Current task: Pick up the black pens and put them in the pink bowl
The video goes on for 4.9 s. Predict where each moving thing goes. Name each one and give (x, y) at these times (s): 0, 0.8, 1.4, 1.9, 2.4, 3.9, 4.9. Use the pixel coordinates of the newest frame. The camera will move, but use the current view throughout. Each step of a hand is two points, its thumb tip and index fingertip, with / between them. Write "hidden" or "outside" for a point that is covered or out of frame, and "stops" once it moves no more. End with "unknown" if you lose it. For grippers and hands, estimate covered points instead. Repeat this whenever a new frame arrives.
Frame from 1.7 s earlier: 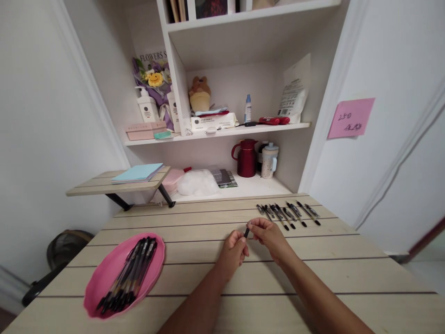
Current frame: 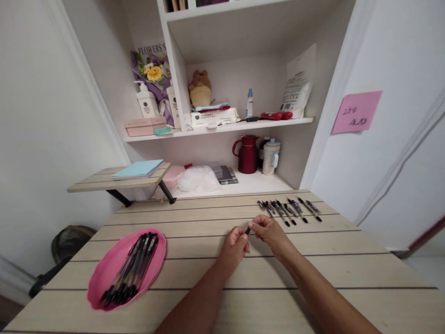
clear pen cap with black clip: (260, 205) (260, 205) (260, 205) (260, 205) (260, 205) (260, 205) (249, 212)
right hand: (248, 223)/(254, 227) (249, 223)/(253, 227) (250, 225)/(251, 226) (249, 224)/(253, 226) (251, 224)/(248, 222) (251, 223)/(251, 226) (251, 217)/(251, 214)

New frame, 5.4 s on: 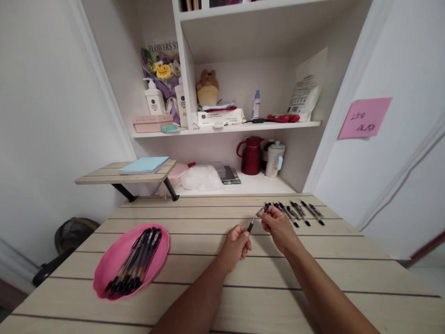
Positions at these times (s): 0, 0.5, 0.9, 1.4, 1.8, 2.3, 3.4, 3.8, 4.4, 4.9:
black gel pen: (248, 231) (250, 233) (248, 231) (243, 225) (203, 213) (138, 240) hidden hidden hidden hidden
black gel pen: hidden hidden (274, 219) (274, 219) (274, 219) (274, 219) (236, 234) (237, 234) (252, 234) (257, 235)
clear pen cap with black clip: (262, 212) (258, 219) (254, 221) (247, 218) (209, 208) (141, 233) hidden hidden hidden hidden
left hand: (249, 233)/(249, 236) (251, 240)/(254, 239) (250, 238)/(252, 241) (247, 231)/(249, 229) (205, 218)/(205, 217) (140, 243)/(140, 245) (236, 224)/(239, 226) (238, 224)/(241, 227) (257, 236)/(261, 240) (262, 239)/(265, 245)
right hand: (259, 212)/(264, 215) (253, 222)/(253, 221) (248, 225)/(251, 231) (256, 225)/(253, 232) (254, 241)/(253, 247) (252, 245)/(252, 251) (258, 224)/(262, 234) (275, 212)/(276, 214) (263, 222)/(262, 227) (272, 214)/(269, 216)

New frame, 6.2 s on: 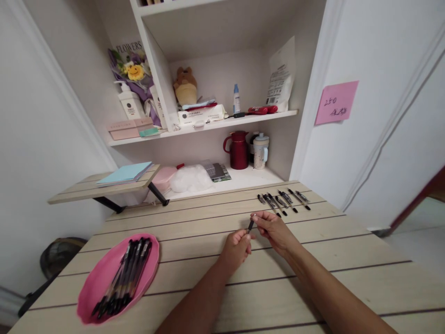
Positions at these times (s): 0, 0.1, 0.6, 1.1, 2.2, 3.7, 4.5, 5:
clear pen cap with black clip: (260, 199) (260, 199) (260, 199) (260, 199) (260, 199) (260, 199) (256, 213) (253, 223)
right hand: (253, 218)/(253, 217) (253, 218)/(252, 218) (253, 219)/(253, 220) (253, 219)/(251, 218) (253, 220)/(251, 220) (252, 223)/(250, 219) (259, 205)/(256, 201) (252, 223)/(254, 230)

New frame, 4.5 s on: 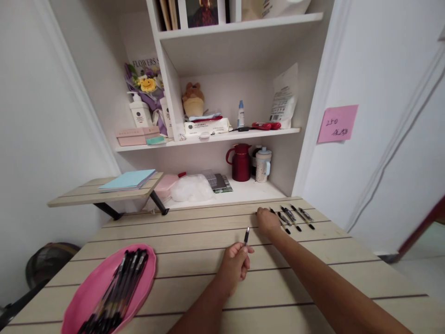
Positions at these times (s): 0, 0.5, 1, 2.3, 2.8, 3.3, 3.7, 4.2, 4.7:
black gel pen: (245, 243) (245, 252) (254, 249) (253, 253) (252, 252) (251, 250) (240, 240) (140, 235) (119, 274)
clear pen cap with black clip: (259, 230) (257, 239) (272, 228) (258, 239) (257, 240) (256, 239) (241, 229) (143, 226) (120, 267)
left hand: (248, 248)/(252, 253) (249, 250)/(253, 254) (256, 255)/(261, 261) (254, 255)/(257, 263) (253, 255)/(257, 261) (252, 254)/(255, 262) (242, 243)/(246, 241) (137, 245)/(143, 233) (120, 280)/(119, 271)
right hand: (262, 220)/(259, 215) (255, 240)/(257, 248) (272, 230)/(271, 226) (255, 242)/(255, 239) (253, 244)/(250, 242) (253, 247)/(250, 242) (257, 246)/(250, 247) (252, 254)/(248, 254) (249, 255)/(247, 255)

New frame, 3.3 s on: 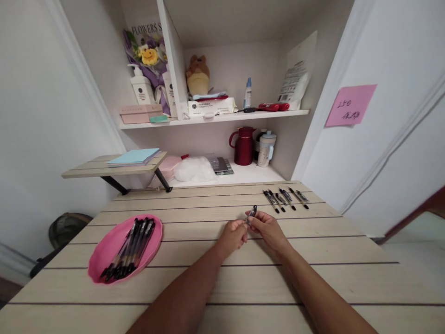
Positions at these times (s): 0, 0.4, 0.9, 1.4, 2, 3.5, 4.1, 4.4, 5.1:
black gel pen: (247, 222) (238, 213) (147, 204) (130, 236) hidden hidden hidden hidden hidden
black gel pen: (273, 204) (273, 204) (273, 204) (273, 204) (279, 202) (243, 214) (246, 215) stops
clear pen cap with black clip: (252, 212) (240, 204) (151, 196) (133, 228) hidden hidden hidden hidden hidden
left hand: (248, 225)/(250, 232) (239, 215)/(243, 214) (145, 213)/(150, 204) (131, 240)/(130, 234) (210, 230)/(212, 228) (243, 215)/(249, 219) (246, 216)/(251, 223) stops
right hand: (249, 218)/(246, 215) (253, 218)/(247, 220) (248, 225)/(244, 225) (245, 226)/(243, 226) (276, 210)/(274, 210) (259, 203)/(256, 200) (250, 201)/(250, 202) (252, 202)/(252, 204) (253, 205)/(254, 206)

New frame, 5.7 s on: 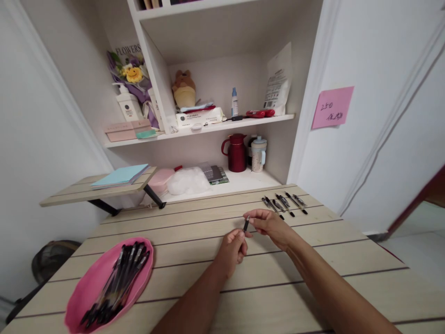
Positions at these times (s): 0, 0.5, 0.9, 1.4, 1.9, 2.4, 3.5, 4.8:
clear pen cap with black clip: (264, 201) (264, 201) (264, 201) (264, 201) (264, 201) (264, 201) hidden (258, 210)
right hand: (249, 220)/(245, 217) (247, 220)/(251, 222) (247, 222)/(247, 220) (248, 220)/(251, 222) (248, 221)/(247, 220) (248, 219)/(246, 219) (266, 203)/(264, 202) (256, 212)/(256, 209)

